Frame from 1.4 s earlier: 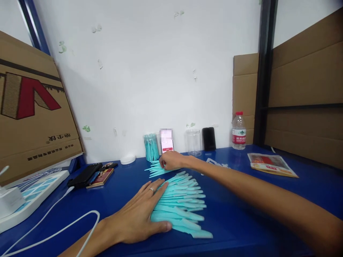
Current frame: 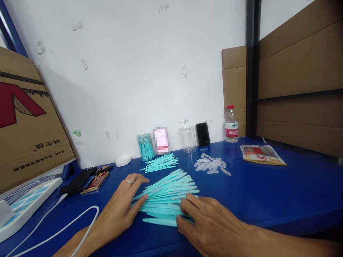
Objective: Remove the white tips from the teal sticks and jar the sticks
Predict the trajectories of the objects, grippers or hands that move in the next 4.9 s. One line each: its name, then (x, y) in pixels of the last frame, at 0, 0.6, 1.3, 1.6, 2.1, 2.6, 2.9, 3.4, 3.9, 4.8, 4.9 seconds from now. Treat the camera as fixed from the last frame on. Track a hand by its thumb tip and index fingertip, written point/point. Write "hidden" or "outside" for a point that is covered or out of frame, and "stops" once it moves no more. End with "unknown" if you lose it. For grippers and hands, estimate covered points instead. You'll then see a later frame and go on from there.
bunch of teal sticks: hidden hidden (176, 174) (174, 168) (167, 158) (163, 154) (161, 155) (166, 154) (174, 151) stops
left hand: (147, 199)/(153, 184) (163, 182)/(161, 177) (175, 175)/(170, 178) (173, 172)/(170, 178) (166, 165)/(162, 165) (165, 161)/(166, 164) (167, 155)/(167, 154) (174, 156)/(170, 156) (175, 152)/(171, 162) (174, 156)/(170, 166) (172, 155)/(169, 165)
right hand: (190, 226)/(187, 230) (190, 225)/(188, 230) (190, 226)/(187, 226) (189, 223)/(185, 220) (188, 230)/(188, 232) (181, 177)/(182, 180) (150, 133)/(150, 136) (162, 137)/(173, 150) (174, 129)/(180, 142) (171, 137)/(182, 148) (171, 141)/(175, 147)

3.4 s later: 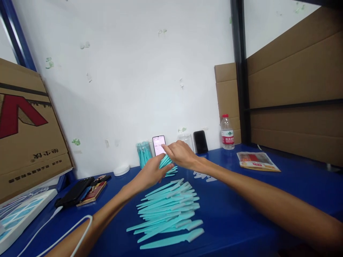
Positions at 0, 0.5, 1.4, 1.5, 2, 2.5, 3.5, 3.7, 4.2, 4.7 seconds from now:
bunch of teal sticks: (166, 162) (174, 158) (175, 163) (174, 160) (173, 159) (173, 158) (174, 162) (175, 163) (174, 164) (176, 161)
left hand: (174, 164)/(170, 164) (175, 160)/(171, 170) (174, 164)/(170, 174) (172, 163)/(169, 173) (171, 163)/(171, 172) (170, 163)/(170, 172) (172, 166)/(170, 169) (175, 166)/(174, 171) (173, 167)/(170, 177) (173, 163)/(170, 175)
right hand: (162, 145)/(173, 158) (173, 138)/(179, 150) (171, 146)/(181, 155) (171, 149)/(175, 155) (174, 155)/(175, 155) (176, 138)/(172, 148) (172, 143)/(169, 148) (172, 144)/(179, 156) (171, 149)/(174, 157) (172, 143)/(182, 154)

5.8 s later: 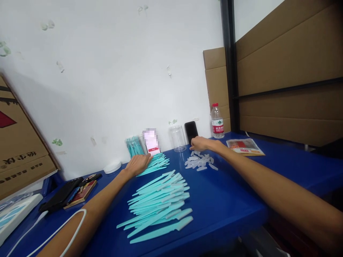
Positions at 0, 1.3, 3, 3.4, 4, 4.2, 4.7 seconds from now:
bunch of teal sticks: hidden hidden (157, 159) (159, 159) (161, 159) (164, 157) (165, 159)
left hand: (153, 158)/(149, 160) (162, 184)/(159, 177) (156, 155)/(156, 165) (164, 166)/(165, 164) (169, 163)/(165, 164) (163, 156)/(160, 170) (167, 159)/(161, 173)
right hand: (191, 150)/(195, 150) (183, 147)/(193, 146) (159, 143)/(157, 143) unknown

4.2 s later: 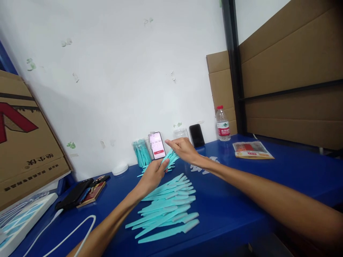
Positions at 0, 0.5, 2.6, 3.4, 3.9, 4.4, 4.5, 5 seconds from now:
bunch of teal sticks: (170, 159) (171, 161) (155, 152) (161, 164) hidden hidden hidden hidden
left hand: (169, 159)/(166, 172) (172, 162)/(167, 175) (151, 156)/(146, 167) (157, 163)/(154, 164) (165, 177)/(166, 173) (178, 176)/(172, 183) (177, 175)/(171, 185) (172, 167)/(166, 177)
right hand: (168, 140)/(179, 151) (167, 145)/(173, 152) (186, 131)/(199, 138) (194, 154)/(198, 154) (192, 152)/(197, 151) (188, 148)/(195, 146) (188, 147)/(195, 145) (186, 151)/(195, 149)

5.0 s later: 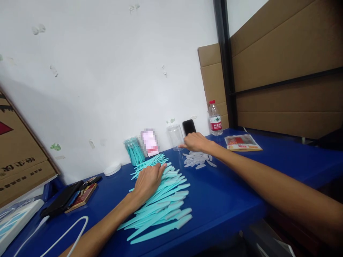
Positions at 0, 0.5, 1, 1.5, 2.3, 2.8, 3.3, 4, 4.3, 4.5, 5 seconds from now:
bunch of teal sticks: (168, 171) (165, 154) (167, 154) (165, 153) (162, 158) (164, 152) (166, 157) (164, 149) (152, 153) (152, 149) hidden
left hand: (165, 165)/(160, 174) (162, 150)/(163, 161) (171, 158)/(169, 147) (170, 161)/(165, 147) (172, 159)/(167, 159) (165, 154)/(160, 164) (166, 158)/(162, 169) (164, 150)/(159, 163) (152, 153)/(144, 165) (150, 154)/(141, 164) unknown
right hand: (180, 147)/(188, 145) (165, 135)/(164, 141) (164, 140)/(163, 147) (167, 142)/(174, 151) (158, 142)/(166, 152) (168, 127)/(165, 137) (161, 141)/(165, 149) (159, 132)/(171, 143) (187, 107)/(195, 123) (186, 120)/(197, 128) (187, 151)/(195, 152)

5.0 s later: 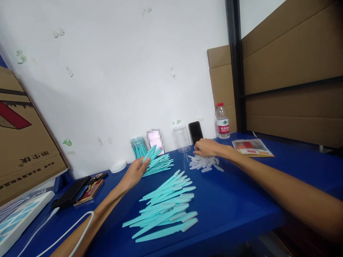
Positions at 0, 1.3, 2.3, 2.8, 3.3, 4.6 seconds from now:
right hand: (193, 152)/(201, 154) (179, 154)/(182, 156) (198, 151)/(198, 149) (197, 152)/(198, 150) (190, 153)/(191, 153) (181, 179)/(177, 178)

